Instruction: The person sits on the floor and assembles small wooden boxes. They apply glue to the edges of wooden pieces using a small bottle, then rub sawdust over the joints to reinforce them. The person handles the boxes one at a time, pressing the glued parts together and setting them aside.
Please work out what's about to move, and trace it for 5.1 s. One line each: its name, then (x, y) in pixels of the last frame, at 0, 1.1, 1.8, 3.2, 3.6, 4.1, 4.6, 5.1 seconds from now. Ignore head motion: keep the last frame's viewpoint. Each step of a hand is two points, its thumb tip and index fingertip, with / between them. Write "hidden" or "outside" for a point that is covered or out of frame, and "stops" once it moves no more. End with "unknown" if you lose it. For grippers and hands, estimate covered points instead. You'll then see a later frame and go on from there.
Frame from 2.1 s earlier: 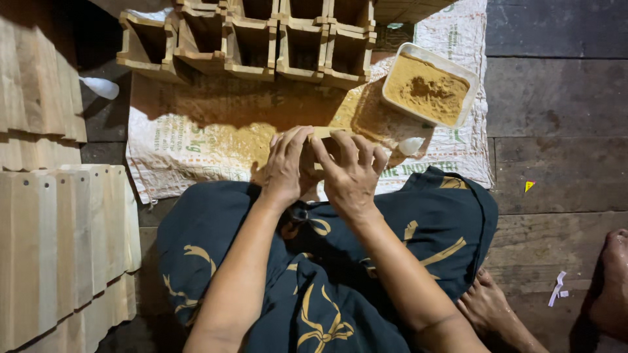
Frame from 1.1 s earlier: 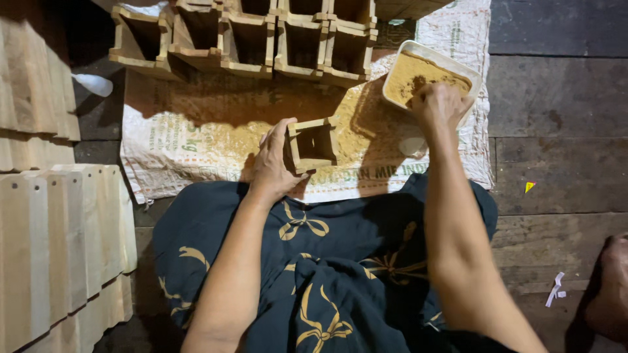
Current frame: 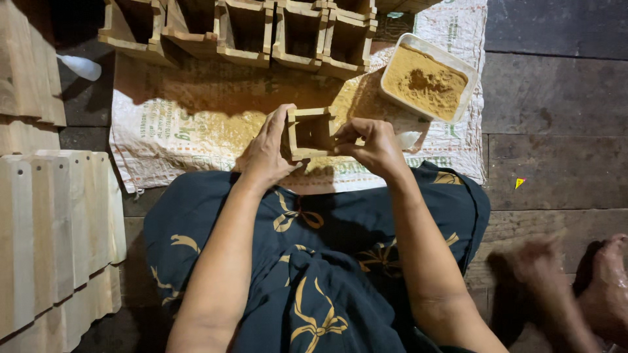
left hand: (299, 168)/(293, 110) (303, 169)/(290, 110) (302, 169)/(291, 108) (305, 169)/(291, 110) (310, 166)/(294, 107) (287, 156)/(290, 104) (288, 161)/(294, 109) (287, 164)/(291, 109)
right hand: (330, 162)/(335, 147) (408, 92)/(410, 91) (347, 156)/(346, 153) (413, 96)/(412, 93) (367, 126)/(361, 126) (306, 157)/(299, 159) (320, 168)/(308, 158) (315, 178)/(296, 165)

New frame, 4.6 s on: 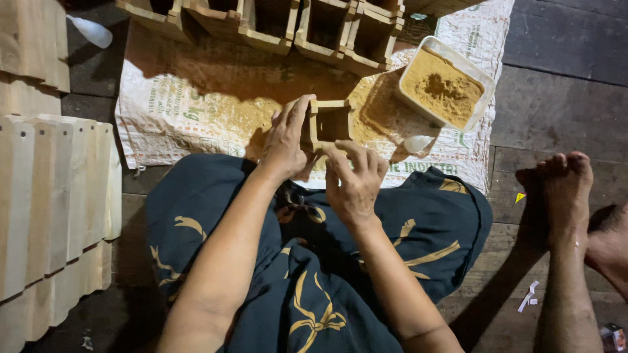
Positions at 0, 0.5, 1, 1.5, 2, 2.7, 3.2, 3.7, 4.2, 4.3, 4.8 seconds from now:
small white plastic glue bottle: (418, 143) (418, 143) (418, 143) (418, 143) (418, 143) (418, 143) (418, 143) (400, 155) (373, 169) stops
left hand: (298, 153)/(311, 100) (296, 156)/(309, 100) (314, 162)/(312, 98) stops
right hand: (334, 163)/(324, 151) (327, 172)/(311, 157) (437, 103)/(433, 103) (401, 128)/(399, 124) (353, 151)/(356, 151) (344, 148)/(351, 141) (402, 157)/(443, 157) (392, 160)/(399, 148) (368, 177)/(380, 167) stops

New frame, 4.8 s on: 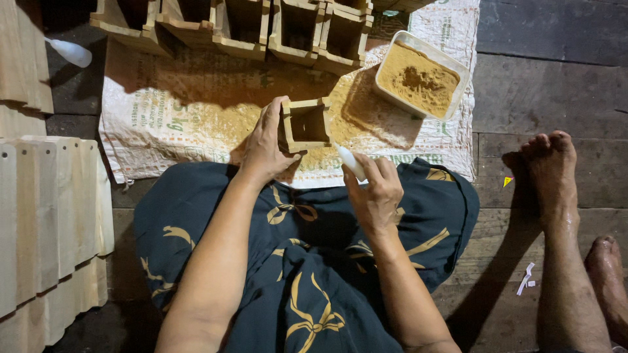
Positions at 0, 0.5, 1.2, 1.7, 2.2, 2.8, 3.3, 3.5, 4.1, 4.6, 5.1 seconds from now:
small square wooden box: (306, 125) (306, 125) (314, 133) (314, 134) (313, 133) (320, 137) (320, 135) (319, 135) (320, 137) (319, 136) (312, 132)
small white plastic glue bottle: (351, 163) (349, 162) (364, 138) (355, 134) (353, 135) (342, 138) (326, 138) (324, 138) (331, 139) (329, 138) (340, 147)
left hand: (301, 159)/(285, 102) (301, 159)/(287, 102) (299, 162)/(297, 108) (300, 160)/(298, 108) (300, 162)/(297, 109) (296, 160)/(305, 113) (285, 163)/(307, 114) (284, 160)/(306, 114) (287, 158)/(306, 111) (285, 160)/(308, 115) (298, 160)/(294, 106)
right hand: (346, 170)/(355, 159) (347, 170)/(353, 161) (360, 147)/(369, 139) (351, 141)/(360, 132) (349, 142)/(357, 133) (345, 149)/(350, 142) (322, 148)/(332, 137) (320, 146)/(328, 138) (328, 147)/(336, 139) (325, 149)/(333, 137) (334, 155)/(345, 148)

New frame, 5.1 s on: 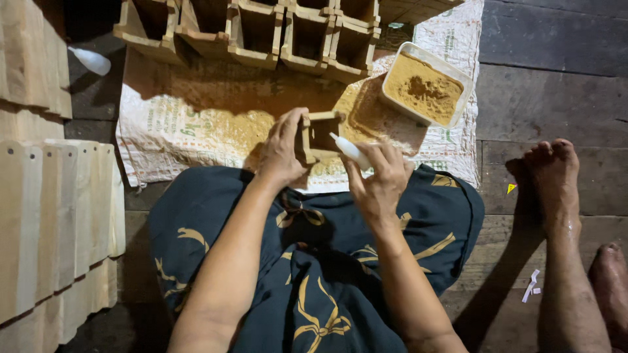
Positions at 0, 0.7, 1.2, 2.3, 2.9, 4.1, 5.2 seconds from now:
small square wooden box: (322, 137) (321, 131) (321, 131) (306, 120) (156, 80) (128, 84) (128, 84)
small square wooden box: (149, 24) (149, 24) (149, 24) (149, 24) (149, 24) (143, 8) (307, 144)
small white plastic glue bottle: (350, 151) (327, 170) (328, 170) (393, 147) (393, 146) (399, 146) (402, 142)
left hand: (308, 164)/(306, 111) (305, 162)/(299, 110) (304, 160)/(300, 110) (313, 155)/(282, 105) (189, 99)/(115, 105) (161, 31)/(172, 51) (301, 161)/(290, 167)
right hand: (345, 159)/(355, 152) (323, 174)/(329, 170) (325, 176)/(331, 171) (391, 157)/(401, 150) (385, 151)/(401, 146) (392, 150)/(404, 149) (422, 111)/(430, 111)

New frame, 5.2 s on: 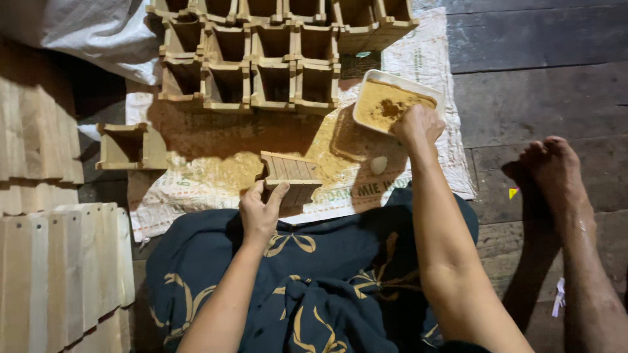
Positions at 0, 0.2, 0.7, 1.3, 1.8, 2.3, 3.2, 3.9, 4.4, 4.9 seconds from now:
small square wooden box: (290, 177) (291, 177) (299, 183) (295, 190) (292, 188) (292, 190) (293, 190) (292, 188) stops
left hand: (285, 195)/(275, 201) (278, 186)/(274, 204) (292, 205)/(278, 206) (286, 199)/(277, 187) (288, 206)/(269, 184) (285, 204)/(272, 185) (292, 203)/(273, 185) stops
right hand: (401, 128)/(409, 127) (402, 121)/(402, 128) (325, 171)/(325, 169) (321, 178)/(321, 175) (318, 180)/(319, 172) (312, 193)/(318, 170) (396, 120)/(398, 122) (319, 179)/(322, 177) (307, 186)/(316, 172) (304, 176)/(315, 169)

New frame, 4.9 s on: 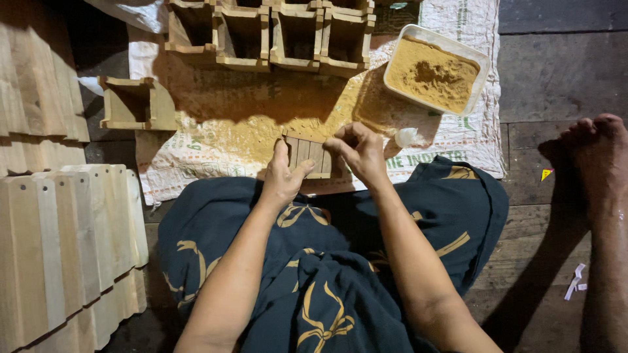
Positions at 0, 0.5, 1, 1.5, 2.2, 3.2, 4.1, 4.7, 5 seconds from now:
left hand: (312, 170)/(294, 154) (312, 168)/(294, 155) (314, 171)/(291, 151) (314, 171)/(290, 151) (316, 171)/(287, 147) (315, 171)/(290, 146) (314, 170)/(287, 144) (315, 172)/(295, 145) (315, 173)/(296, 149)
right hand: (324, 148)/(336, 140) (329, 152)/(337, 134) (419, 89)/(416, 84) (351, 136)/(351, 130) (315, 146)/(326, 139) (311, 139)/(324, 122) (406, 88)/(402, 86) (305, 154)/(314, 133) (306, 146)/(314, 130)

